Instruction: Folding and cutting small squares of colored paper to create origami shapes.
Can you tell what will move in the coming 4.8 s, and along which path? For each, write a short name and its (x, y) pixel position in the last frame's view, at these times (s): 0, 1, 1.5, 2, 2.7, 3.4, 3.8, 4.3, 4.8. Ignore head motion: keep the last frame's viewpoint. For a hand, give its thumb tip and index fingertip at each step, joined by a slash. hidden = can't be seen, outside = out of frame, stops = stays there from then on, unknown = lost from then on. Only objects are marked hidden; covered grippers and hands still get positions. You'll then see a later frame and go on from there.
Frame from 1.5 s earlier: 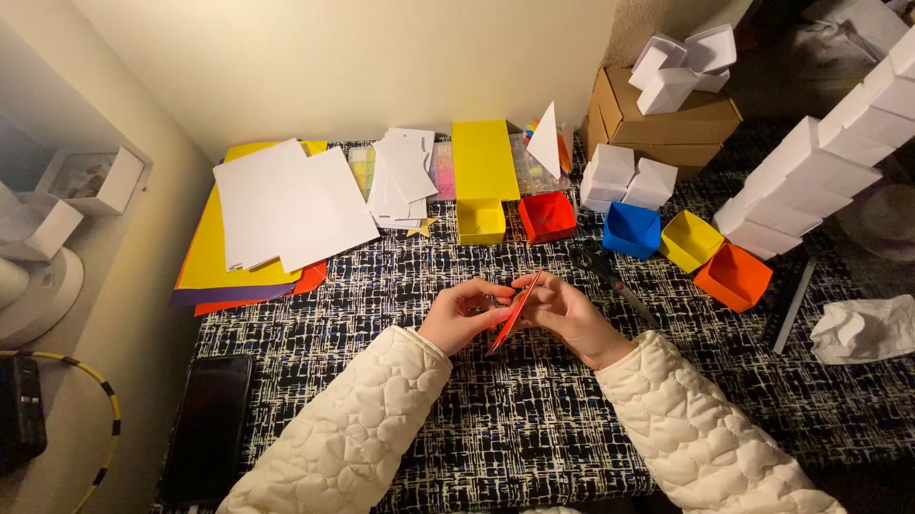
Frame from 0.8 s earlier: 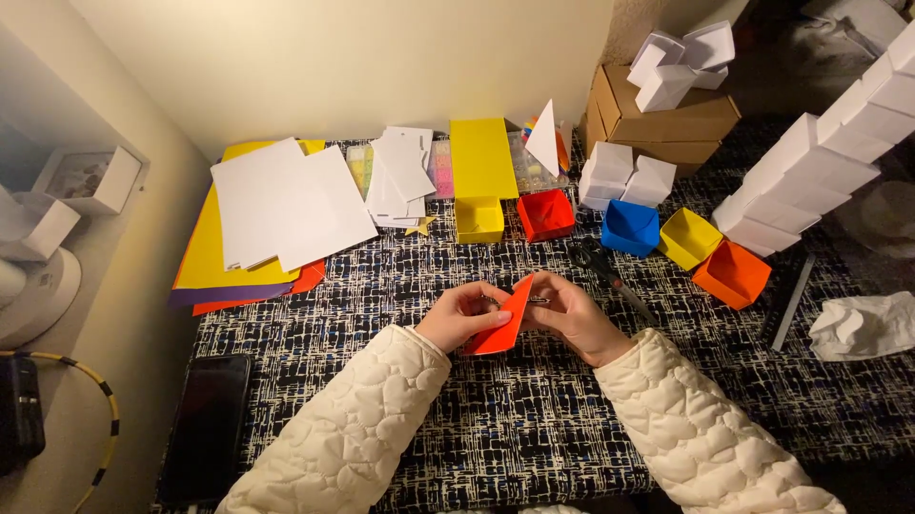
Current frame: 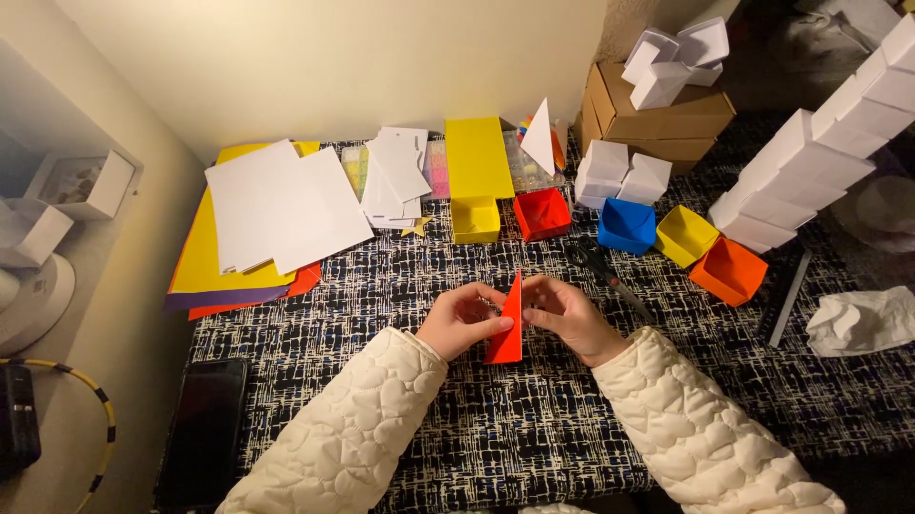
red folded paper triangle: (508, 327) (508, 321) (508, 320) (501, 313) (496, 294) (494, 293) (494, 290) (486, 286) (486, 280)
black-handled scissors: (608, 276) (608, 276) (608, 276) (582, 264) (615, 299) (640, 336) (582, 392) (538, 354) (525, 331)
blue origami box: (626, 226) (626, 226) (626, 226) (626, 222) (583, 217) stops
left hand: (513, 327)/(507, 304) (511, 326)/(499, 291) (517, 323)/(523, 295) (507, 308)/(505, 280) (487, 296)/(480, 259) (482, 292)/(479, 271) (480, 289)/(479, 269) (473, 283)/(461, 243) (478, 283)/(486, 271)
right hand: (518, 313)/(514, 296) (521, 312)/(524, 275) (533, 308)/(531, 275) (573, 269)/(582, 254) (613, 335)/(618, 327) (657, 374)/(667, 367) (587, 416)/(604, 439) (548, 377)/(545, 401) (539, 349)/(526, 377)

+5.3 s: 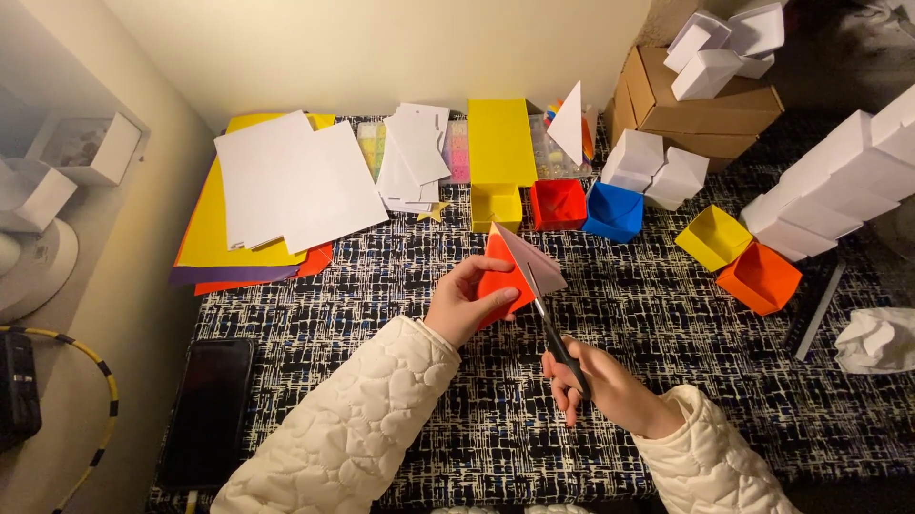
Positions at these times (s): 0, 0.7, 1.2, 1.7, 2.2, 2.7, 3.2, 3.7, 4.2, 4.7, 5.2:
right hand: (567, 347)/(549, 379) (567, 345)/(568, 383) (567, 346)/(566, 383) (563, 347)/(564, 383) (566, 345)/(564, 382) (565, 347)/(565, 384) (563, 350)/(566, 382) (560, 352)/(567, 384) (551, 367)/(557, 378) stops

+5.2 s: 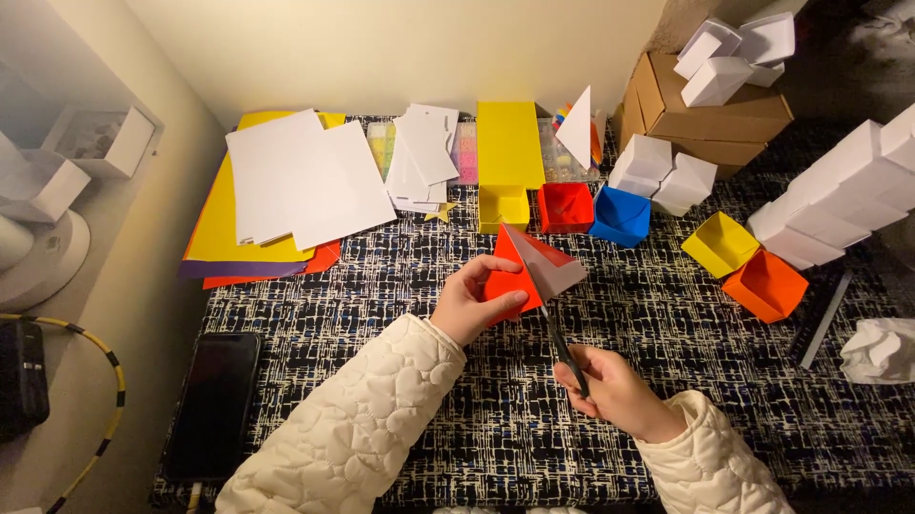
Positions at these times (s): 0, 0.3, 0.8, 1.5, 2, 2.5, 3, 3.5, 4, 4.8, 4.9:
red folded paper triangle: (519, 276) (520, 274) (522, 274) (523, 282) (525, 285) (525, 285) (526, 285) (528, 290) (530, 294) (532, 303) (532, 303)
left hand: (520, 297)/(515, 274) (521, 296)/(516, 274) (522, 294)/(506, 235) (529, 304)/(515, 233) (531, 308)/(519, 237) (530, 307)/(520, 238) (531, 309)/(521, 239) (534, 315)/(526, 244) (535, 320)/(529, 248) (536, 328)/(538, 255) (536, 328)/(538, 256)

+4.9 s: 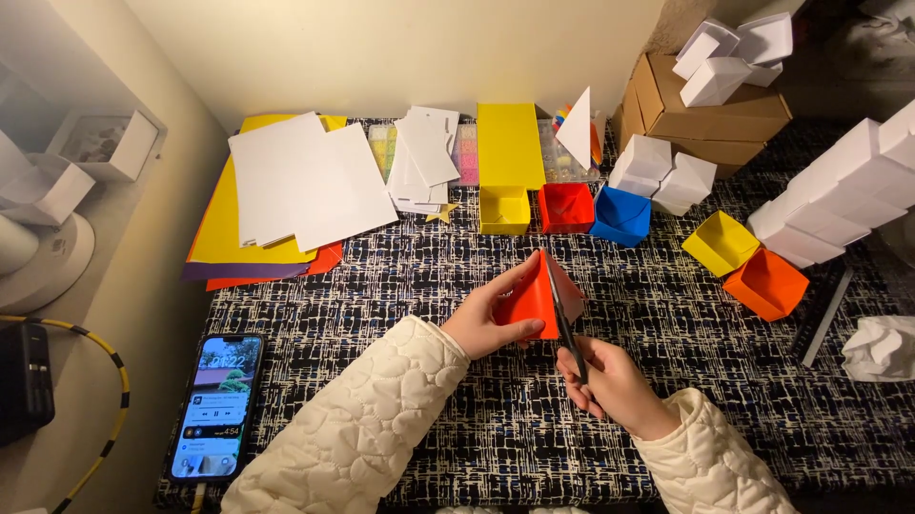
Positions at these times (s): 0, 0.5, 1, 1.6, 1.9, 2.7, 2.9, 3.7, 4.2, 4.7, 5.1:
red folded paper triangle: (533, 301) (536, 304) (524, 284) (453, 274) (457, 257) (429, 263) stops
red and white paper offcut: hidden hidden (553, 301) (553, 301) (553, 301) (535, 284) (526, 274) (524, 263) stops
black-handled scissors: (563, 327) (565, 328) (590, 314) (654, 312) (653, 312) hidden hidden (651, 293) stops
yellow paper rectangle with white back: (509, 144) (509, 144) (509, 144) (509, 144) (509, 144) (502, 141) (499, 140) (594, 150) (568, 320) (577, 327) (568, 327)
left hand: (538, 327)/(539, 255) (539, 332)/(543, 258) (528, 309)/(521, 251) (457, 294)/(459, 248) (454, 274)/(467, 252) (531, 329)/(525, 294) (529, 322)/(524, 289) (530, 307)/(521, 265) (501, 278)/(501, 262) (508, 313)/(508, 300) (502, 300)/(512, 278)
right hand: (561, 356)/(568, 375) (561, 355)/(566, 374) (587, 353)/(579, 358) (668, 324)/(683, 338) (672, 329)/(679, 328) (531, 181)/(521, 153) (530, 186)/(516, 154) (646, 191)/(661, 156) (626, 320)/(619, 286) (624, 279)/(633, 254) (607, 320)/(605, 292)

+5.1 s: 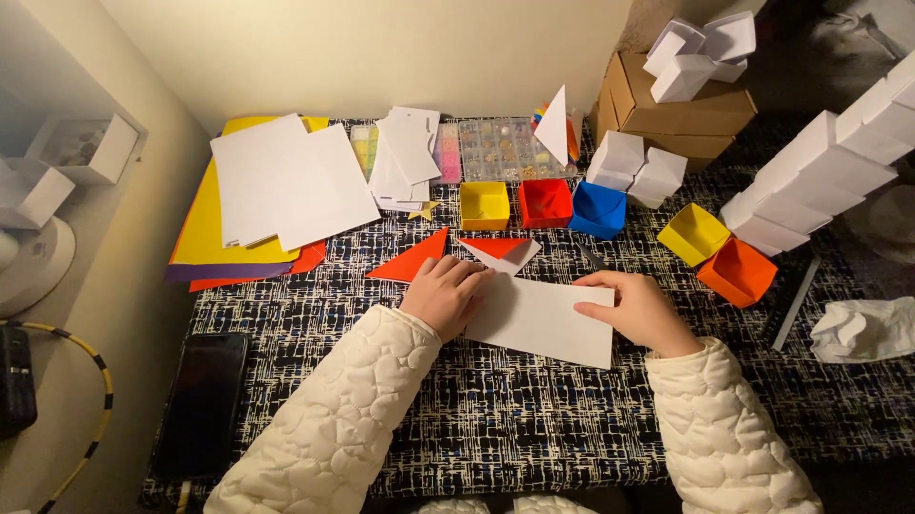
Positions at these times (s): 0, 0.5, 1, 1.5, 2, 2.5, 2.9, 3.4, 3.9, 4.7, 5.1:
yellow paper rectangle with white back: (542, 318) (545, 302) (538, 276) (539, 264) (544, 323) (539, 303) (566, 348) (559, 348) (553, 347) (552, 355) (552, 356)
left hand: (482, 296)/(490, 274) (484, 284)/(480, 259) (470, 264)/(465, 252) (469, 262)/(465, 258) (499, 317)/(497, 306) (496, 309)/(492, 308) (503, 310)/(495, 312) (509, 318)/(504, 302) (508, 312)/(502, 298) (497, 298)/(502, 291) (500, 299)/(507, 288)
right hand: (582, 312)/(580, 285) (586, 304)/(589, 289) (588, 293)/(591, 253) (599, 276)/(599, 265) (596, 279)/(587, 267) (620, 255)/(605, 256) (584, 286)/(585, 273) (556, 301)/(551, 279) (540, 325)/(533, 326) (537, 344)/(535, 345) (536, 346)/(535, 348)

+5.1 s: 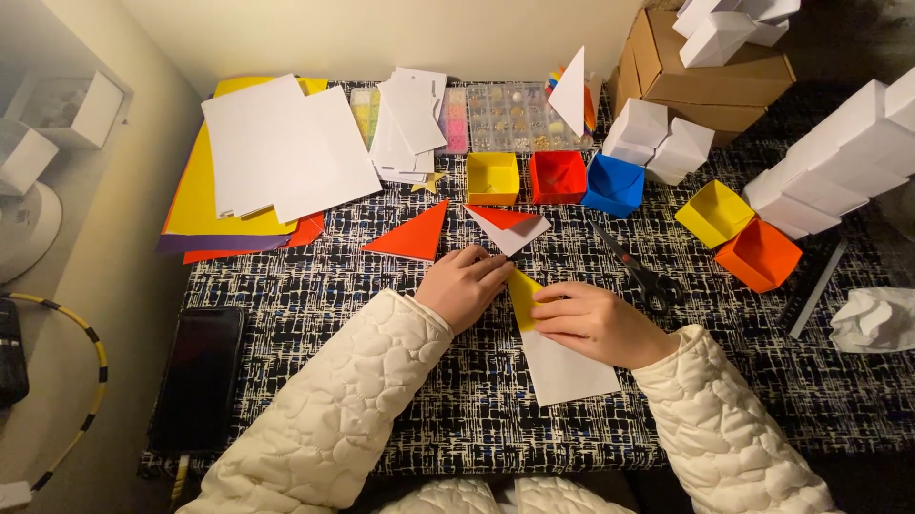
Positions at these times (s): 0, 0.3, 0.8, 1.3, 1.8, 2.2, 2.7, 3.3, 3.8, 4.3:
left hand: (504, 278)/(512, 267) (502, 279)/(510, 273) (502, 281)/(509, 273) (497, 282)/(508, 273) (500, 299)/(509, 277) (500, 296)/(509, 275) (517, 310)/(511, 275) (520, 320)/(510, 279) stops
right hand: (541, 329)/(539, 332) (540, 330)/(539, 333) (540, 330)/(533, 334) (538, 332)/(528, 335) (540, 332)/(528, 337) (537, 334)/(529, 336) (540, 335)/(529, 343) (557, 281)/(522, 274) (547, 301)/(556, 316) (637, 341)/(590, 342)

